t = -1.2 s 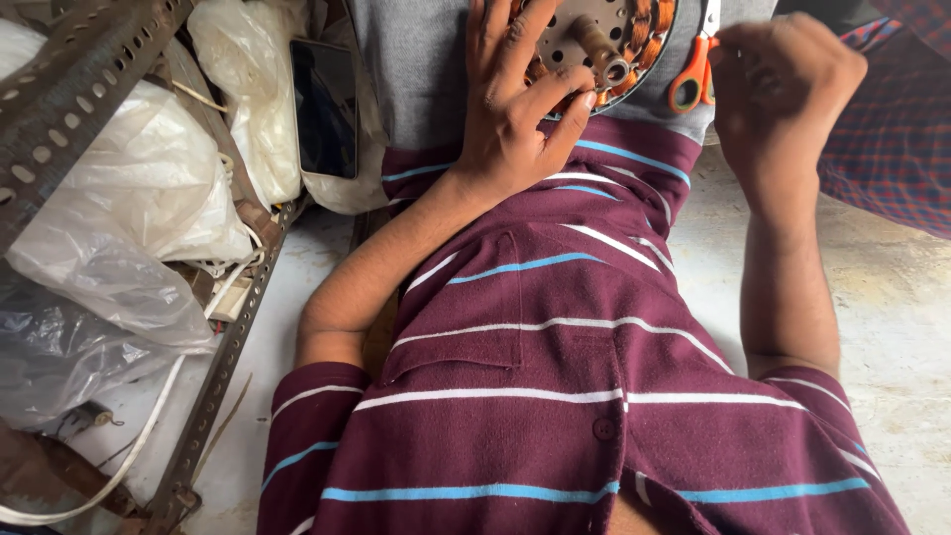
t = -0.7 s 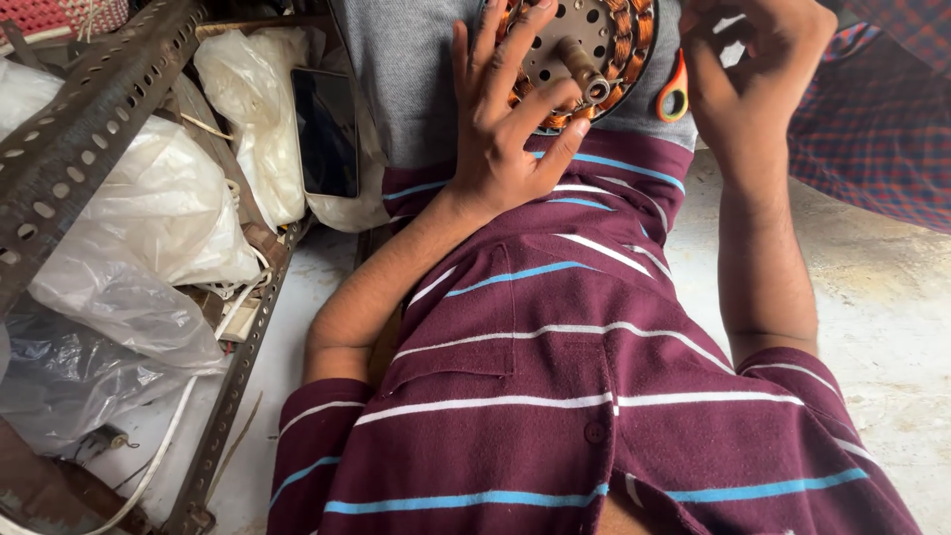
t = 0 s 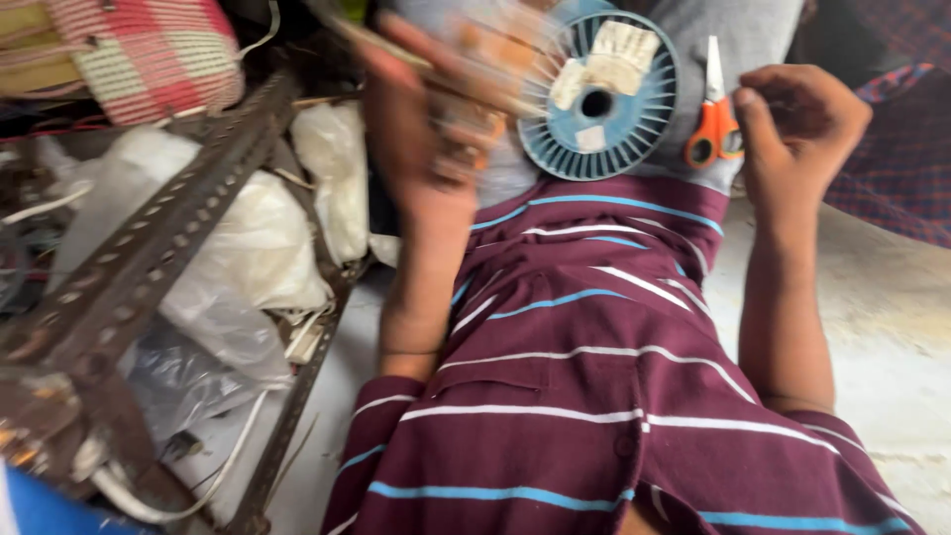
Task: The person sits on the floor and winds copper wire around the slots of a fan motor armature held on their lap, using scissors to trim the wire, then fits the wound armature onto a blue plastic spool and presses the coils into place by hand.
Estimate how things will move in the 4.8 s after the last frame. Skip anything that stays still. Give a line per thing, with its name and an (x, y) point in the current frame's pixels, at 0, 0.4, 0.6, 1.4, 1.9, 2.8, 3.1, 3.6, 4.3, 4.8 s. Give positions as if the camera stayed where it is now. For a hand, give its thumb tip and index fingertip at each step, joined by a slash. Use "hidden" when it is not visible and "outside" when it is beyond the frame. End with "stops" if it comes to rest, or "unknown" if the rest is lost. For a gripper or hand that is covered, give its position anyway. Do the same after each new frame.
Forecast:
copper-wound fan motor armature: (478, 82) (258, 77) (536, 113) (580, 101) (592, 91) (587, 100) (583, 103) (576, 110) (581, 114) (586, 117)
orange-handled scissors: (715, 113) (715, 113) (715, 113) (715, 113) (715, 113) (715, 113) (716, 107) (699, 170) (691, 159) (676, 157)
left hand: (392, 72)/(439, 60) (262, 101)/(280, 59) (486, 120)/(502, 113) (611, 146)/(602, 110) (580, 179)/(565, 158) (577, 189)/(575, 183) (582, 195)/(564, 160) (590, 184)/(554, 140) (588, 182)/(563, 146) (586, 183)/(561, 163)
right hand: (739, 88)/(746, 85) (762, 88)/(771, 85) (762, 78)/(768, 72) (634, 154)/(641, 139) (615, 163)/(619, 146) (707, 119)/(719, 104) (698, 159)/(722, 107) (713, 190)/(697, 168) (707, 181)/(688, 158) (698, 167)/(680, 147)

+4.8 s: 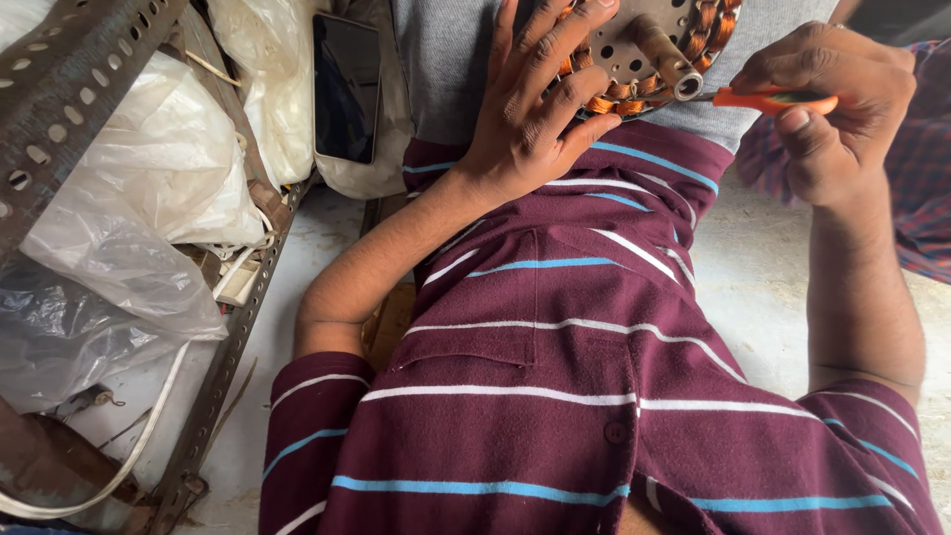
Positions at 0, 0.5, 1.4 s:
orange-handled scissors: (734, 98) (710, 139) (768, 61)
left hand: (615, 116)/(600, 84) (612, 120)/(597, 91) (622, 88)/(613, 79)
right hand: (799, 114)/(756, 86) (762, 156)/(730, 126) (743, 108)/(785, 84)

